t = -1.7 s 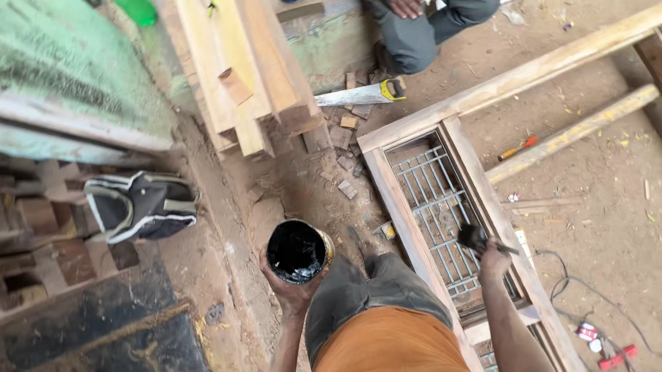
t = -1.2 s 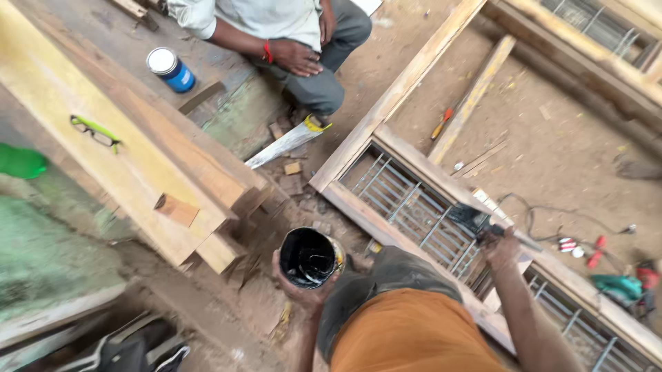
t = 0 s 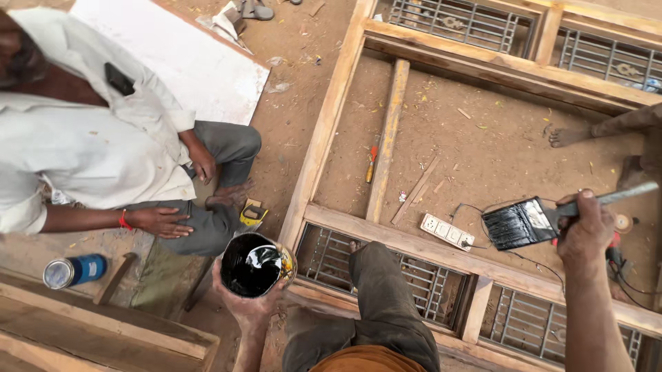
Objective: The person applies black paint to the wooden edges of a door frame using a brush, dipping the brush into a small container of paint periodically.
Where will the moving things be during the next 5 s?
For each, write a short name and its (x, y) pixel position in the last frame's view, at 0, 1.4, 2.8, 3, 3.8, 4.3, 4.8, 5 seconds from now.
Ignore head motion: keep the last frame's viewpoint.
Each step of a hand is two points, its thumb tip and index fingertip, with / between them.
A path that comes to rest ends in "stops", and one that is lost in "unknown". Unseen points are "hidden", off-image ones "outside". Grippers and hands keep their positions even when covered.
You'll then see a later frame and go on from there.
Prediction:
small can of black paint: (254, 266) outside outside outside outside outside outside outside
wide paintbrush with black bristles: (556, 214) (508, 6) outside outside outside outside outside outside
left hand: (283, 275)/(217, 256) outside outside outside outside outside outside outside
right hand: (581, 196)/(561, 209) outside outside outside outside outside outside outside

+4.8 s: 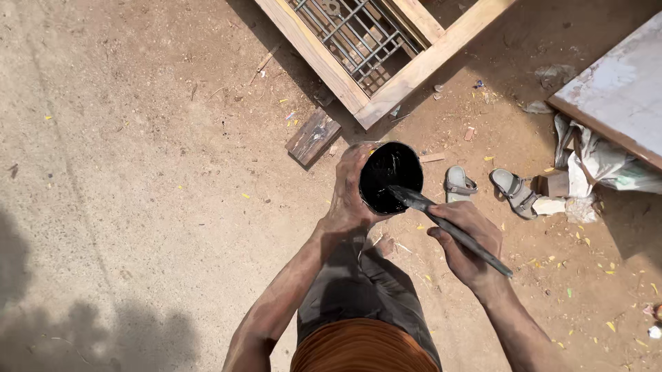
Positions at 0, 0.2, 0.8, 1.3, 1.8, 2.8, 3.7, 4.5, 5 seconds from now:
small can of black paint: (390, 178) (415, 198) (412, 173) (400, 166) (387, 165) stops
wide paintbrush with black bristles: (434, 212) (427, 227) (424, 180) (433, 174) (441, 151) (436, 137) (428, 111) (396, 128) (421, 117)
left hand: (398, 209)/(360, 156) (416, 227)/(406, 176) (408, 197)/(406, 157) (405, 183)/(395, 156) (396, 178)/(377, 157) (394, 96)/(375, 84) (373, 88)/(364, 87) stops
right hand: (424, 228)/(429, 209) (420, 237)/(414, 214) (421, 183)/(423, 172) (439, 168)/(437, 171) (453, 150)/(446, 150) (447, 139)/(439, 136) (422, 116)/(426, 115) (397, 128)/(398, 128) (419, 120)/(420, 123)

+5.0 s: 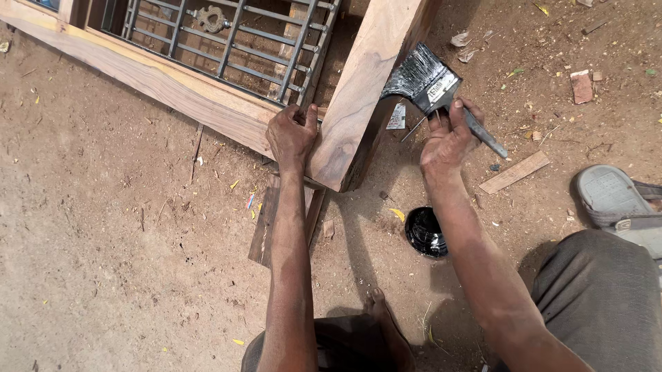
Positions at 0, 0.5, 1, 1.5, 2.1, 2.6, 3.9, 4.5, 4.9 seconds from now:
wide paintbrush with black bristles: (452, 101) (404, 173) (392, 232) (386, 195) (394, 184) (460, 103) (419, 179) (422, 181) (397, 199)
right hand: (451, 111)/(457, 115) (412, 170)/(415, 171) (391, 223)/(394, 221) (388, 194)/(392, 191) (399, 181)/(403, 180) (450, 108)/(457, 111) (406, 187)/(413, 186) (414, 188)/(424, 189) (400, 197)/(407, 195)

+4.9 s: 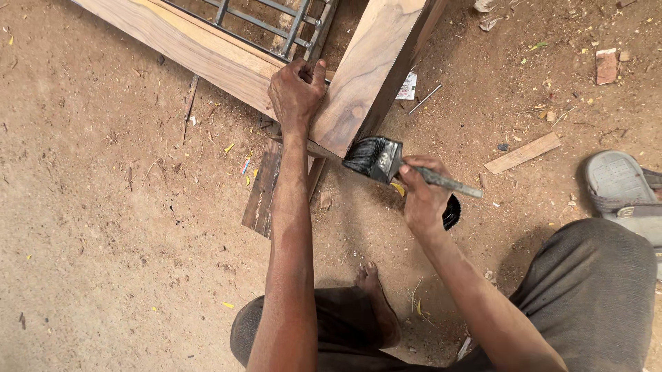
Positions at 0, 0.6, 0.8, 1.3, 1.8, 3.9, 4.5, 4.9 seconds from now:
wide paintbrush with black bristles: (405, 168) (400, 176) (458, 118) (421, 129) (404, 152) outside outside (499, 170)
left hand: (322, 62)/(306, 69) (323, 62)/(307, 70) (320, 67)/(307, 79) (322, 62)/(310, 72) (323, 62)/(306, 70) (317, 75)/(301, 79) (317, 71)/(307, 79) (322, 68)/(310, 75)
right hand: (409, 166)/(416, 164) (402, 172)/(409, 172) (449, 127)/(458, 131) (420, 134)/(427, 132) (403, 150)/(409, 148) outside outside (492, 177)/(504, 168)

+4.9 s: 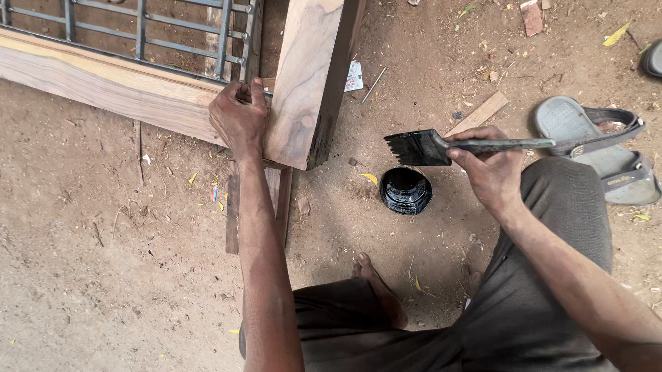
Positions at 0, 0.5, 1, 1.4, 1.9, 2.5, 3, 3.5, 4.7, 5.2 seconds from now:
wide paintbrush with black bristles: (453, 147) (403, 197) (434, 168) (449, 160) (447, 81) outside outside outside (392, 105) (389, 75)
left hand: (258, 81)/(249, 89) (255, 82)/(252, 96) (256, 80)/(251, 94) (254, 79)/(241, 84) (256, 88)/(241, 94) (251, 102)/(229, 109) (250, 107)/(233, 114) (248, 109)/(228, 113) (251, 98)/(235, 106) (254, 99)/(245, 105)
right hand: (448, 155)/(457, 143) (421, 201)/(396, 200) (430, 166)/(431, 162) (453, 152)/(457, 155) (452, 84)/(461, 77) (408, 3)/outside outside outside (392, 93)/(394, 89) (386, 86)/(390, 75)

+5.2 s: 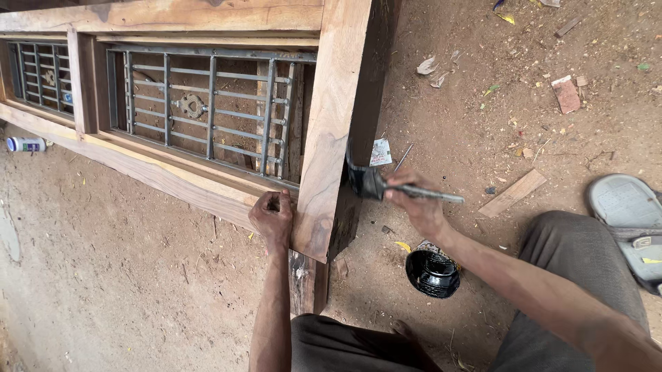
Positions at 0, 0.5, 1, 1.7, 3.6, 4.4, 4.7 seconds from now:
wide paintbrush with black bristles: (389, 186) outside (437, 10) outside hidden (424, 113) (442, 0)
left hand: (285, 191)/(277, 195) (282, 196)/(269, 199) (283, 201)/(265, 202) (281, 198)/(264, 202) (280, 196)/(272, 202) stops
right hand: (387, 195)/(390, 186) (444, 9)/(454, 1) (438, 6)/(444, 7) outside outside (419, 100)/(423, 97) outside

